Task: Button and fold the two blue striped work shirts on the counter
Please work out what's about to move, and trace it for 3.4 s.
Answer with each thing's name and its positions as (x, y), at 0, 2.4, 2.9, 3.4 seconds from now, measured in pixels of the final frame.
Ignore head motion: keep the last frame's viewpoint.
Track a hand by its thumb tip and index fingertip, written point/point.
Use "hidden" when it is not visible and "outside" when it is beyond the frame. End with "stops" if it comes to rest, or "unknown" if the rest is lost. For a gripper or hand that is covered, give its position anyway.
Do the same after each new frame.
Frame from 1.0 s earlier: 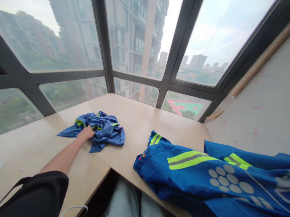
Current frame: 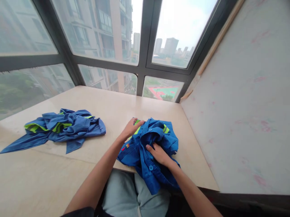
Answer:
bright blue work shirt with lime stripes: (150, 151) (136, 163) (137, 154) (153, 151)
left hand: (141, 122)/(138, 120) (94, 146)/(91, 144) unknown
right hand: (147, 145)/(145, 140) (164, 149)/(161, 135) (204, 113)/(203, 109) (156, 110)/(148, 106)

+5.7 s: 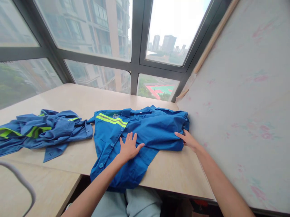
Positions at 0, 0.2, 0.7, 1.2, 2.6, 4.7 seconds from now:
bright blue work shirt with lime stripes: (138, 137) (139, 137) (136, 142) (132, 141) (139, 149) (136, 151)
left hand: (143, 143)/(137, 134) (137, 141)/(133, 132) (117, 139)/(120, 128) (110, 135)/(114, 130) (105, 159)/(108, 155) (62, 187)/(64, 183)

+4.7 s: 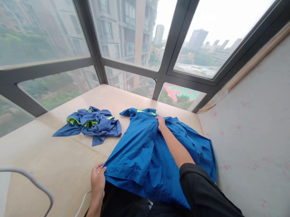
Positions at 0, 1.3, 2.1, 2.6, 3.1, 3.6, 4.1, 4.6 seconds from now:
bright blue work shirt with lime stripes: (156, 154) (160, 153) (157, 143) (151, 137) (153, 138) (154, 139) (149, 140) (149, 144)
left hand: (107, 166)/(106, 163) (122, 149)/(119, 150) (150, 145)/(144, 135) (141, 136)/(140, 129) (170, 158)/(167, 146) (164, 161)/(163, 149) (163, 160)/(162, 150) (161, 151)/(160, 141)

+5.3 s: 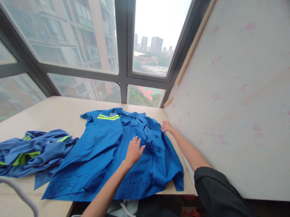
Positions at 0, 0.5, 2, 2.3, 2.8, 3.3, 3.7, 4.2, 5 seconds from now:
bright blue work shirt with lime stripes: (125, 154) (121, 155) (121, 155) (120, 155) (119, 150) (121, 150) (118, 154) (120, 151) (127, 150)
left hand: (144, 146)/(140, 139) (147, 149)/(146, 140) unknown
right hand: (160, 125)/(160, 123) (156, 133)/(160, 132) (135, 159)/(129, 147) (147, 156)/(142, 145) (155, 159)/(148, 153) (162, 163)/(162, 162) (144, 176)/(141, 166) (156, 167)/(155, 156) (166, 145)/(167, 143)

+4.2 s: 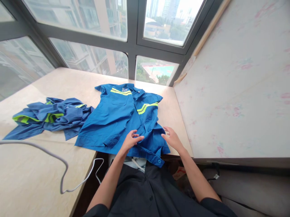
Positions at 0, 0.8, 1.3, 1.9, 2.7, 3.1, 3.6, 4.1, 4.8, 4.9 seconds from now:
bright blue work shirt with lime stripes: (129, 121) (136, 120) (136, 124) (137, 120) (134, 117) (135, 118) stops
left hand: (143, 137)/(137, 131) (150, 122)/(146, 120) (130, 119)/(125, 112) (124, 130)/(119, 122) (142, 137)/(140, 127) (143, 134)/(139, 126) (138, 126)/(136, 125) (152, 140)/(145, 133) (140, 122)/(138, 127) (137, 121)/(135, 127)
right hand: (162, 134)/(161, 127) (172, 118)/(174, 117) (159, 108)/(154, 104) (144, 88)/(143, 88) (163, 106)/(163, 99) (171, 131)/(166, 123) (172, 129)/(171, 129) (175, 125)/(176, 126) (170, 136)/(171, 133) (171, 138)/(170, 136)

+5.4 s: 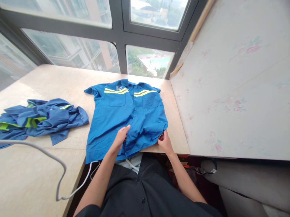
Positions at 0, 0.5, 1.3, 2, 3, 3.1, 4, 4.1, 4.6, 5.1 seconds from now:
left hand: (131, 126)/(128, 132) (132, 120)/(129, 119) (123, 124)/(122, 122) (116, 124)/(111, 118) (112, 122)/(107, 117) stops
right hand: (157, 138)/(159, 128) (163, 136)/(163, 133) (167, 135)/(164, 130) (149, 119)/(149, 113) unknown

